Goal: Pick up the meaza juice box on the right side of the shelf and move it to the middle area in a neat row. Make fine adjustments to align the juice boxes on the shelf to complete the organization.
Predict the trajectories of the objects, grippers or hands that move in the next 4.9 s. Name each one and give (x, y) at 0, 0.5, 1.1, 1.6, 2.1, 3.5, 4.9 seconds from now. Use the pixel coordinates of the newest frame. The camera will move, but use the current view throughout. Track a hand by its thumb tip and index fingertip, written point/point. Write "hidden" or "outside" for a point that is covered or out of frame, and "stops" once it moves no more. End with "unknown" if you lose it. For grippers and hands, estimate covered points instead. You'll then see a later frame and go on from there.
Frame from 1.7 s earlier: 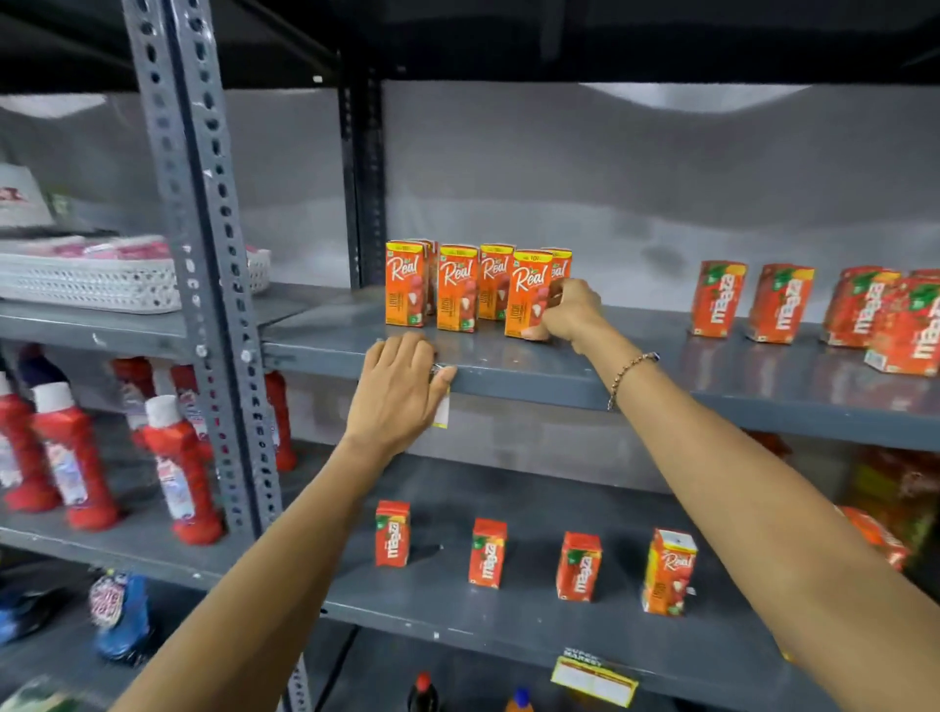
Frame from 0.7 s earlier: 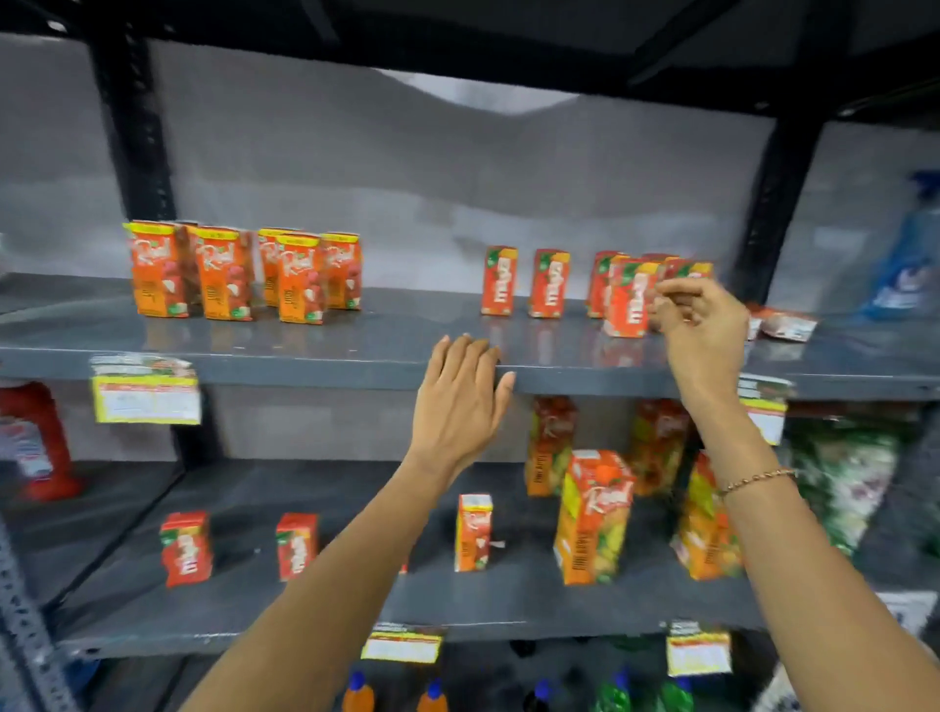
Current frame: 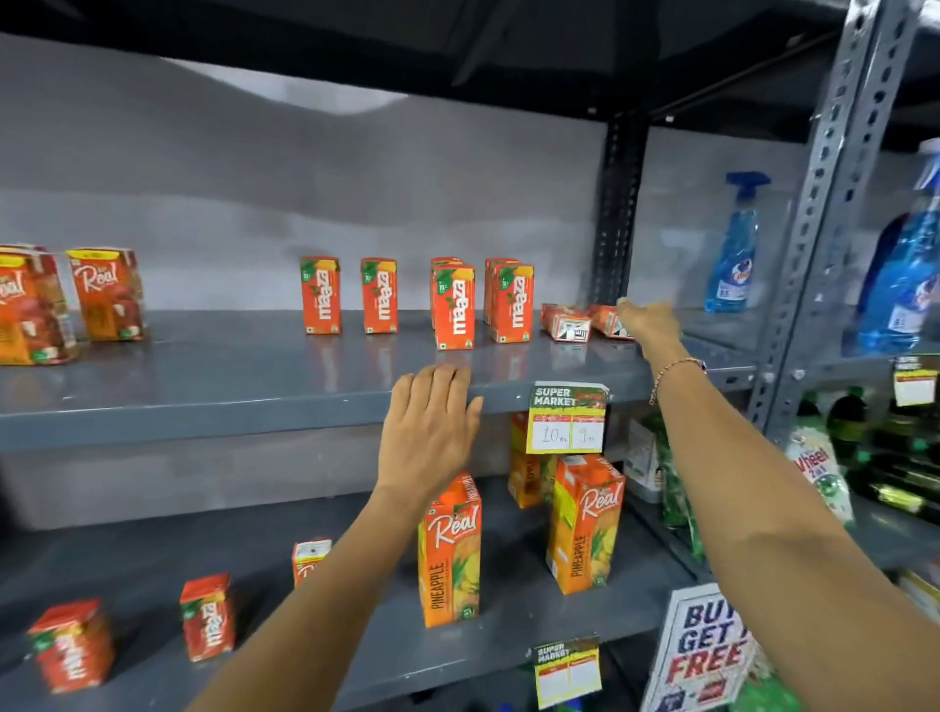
small red Maaza juice box: (609, 320) (628, 305) (355, 297) (252, 306) (246, 306) (246, 306) (255, 299)
small red Maaza juice box: (566, 323) (566, 323) (566, 323) (566, 323) (566, 323) (537, 302) (347, 301)
left hand: (473, 395)/(453, 378) (472, 399)/(452, 382) (146, 405)/(144, 394) (152, 408)/(150, 392) (151, 405)/(146, 397) (288, 397)/(277, 384) (285, 336)/(222, 308)
right hand: (622, 299)/(641, 318) (607, 331)/(647, 323) (313, 346)/(349, 320) (245, 341)/(280, 317) (397, 242)/(389, 244) (517, 325)/(530, 325) (307, 330)/(370, 293)

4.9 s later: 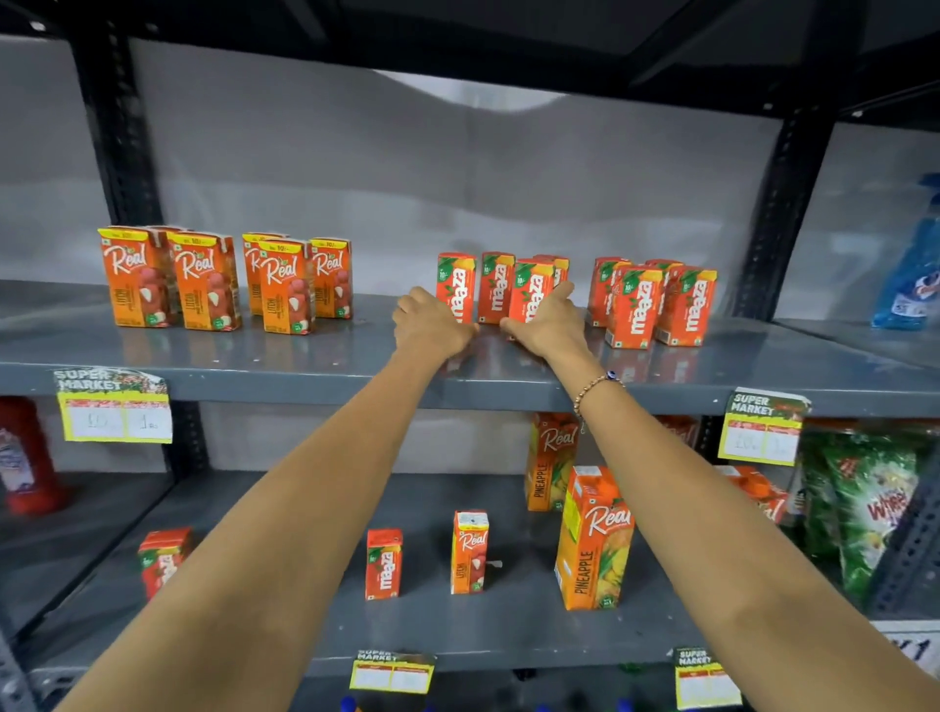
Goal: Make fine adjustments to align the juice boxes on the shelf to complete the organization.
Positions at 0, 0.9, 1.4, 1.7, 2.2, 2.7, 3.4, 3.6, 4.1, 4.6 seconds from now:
small orange Real juice box: (206, 280) (206, 280) (206, 280) (206, 280) (199, 273) (251, 274) (237, 277) stops
small orange Real juice box: (285, 285) (285, 285) (285, 285) (285, 285) (277, 279) (314, 278) stops
small red Maaza juice box: (455, 289) (504, 288) stops
small red Maaza juice box: (530, 295) (556, 293) (560, 292) (562, 301) stops
left hand: (478, 324)/(422, 295) (523, 321)/(479, 291) (524, 323)/(480, 291) (469, 332)/(450, 321) (221, 316)/(160, 288) (262, 306)/(219, 281) (250, 292)/(199, 258) (310, 309)/(272, 277) (340, 321)/(287, 278) (345, 321)/(288, 280)
right hand: (498, 320)/(552, 289) (533, 323)/(577, 298) (543, 318)/(580, 295) (553, 346)/(568, 331) (251, 309)/(325, 277) (279, 310)/(338, 286) (322, 317)/(378, 309) (456, 331)/(508, 319) (473, 322)/(531, 295) (476, 328)/(528, 307)

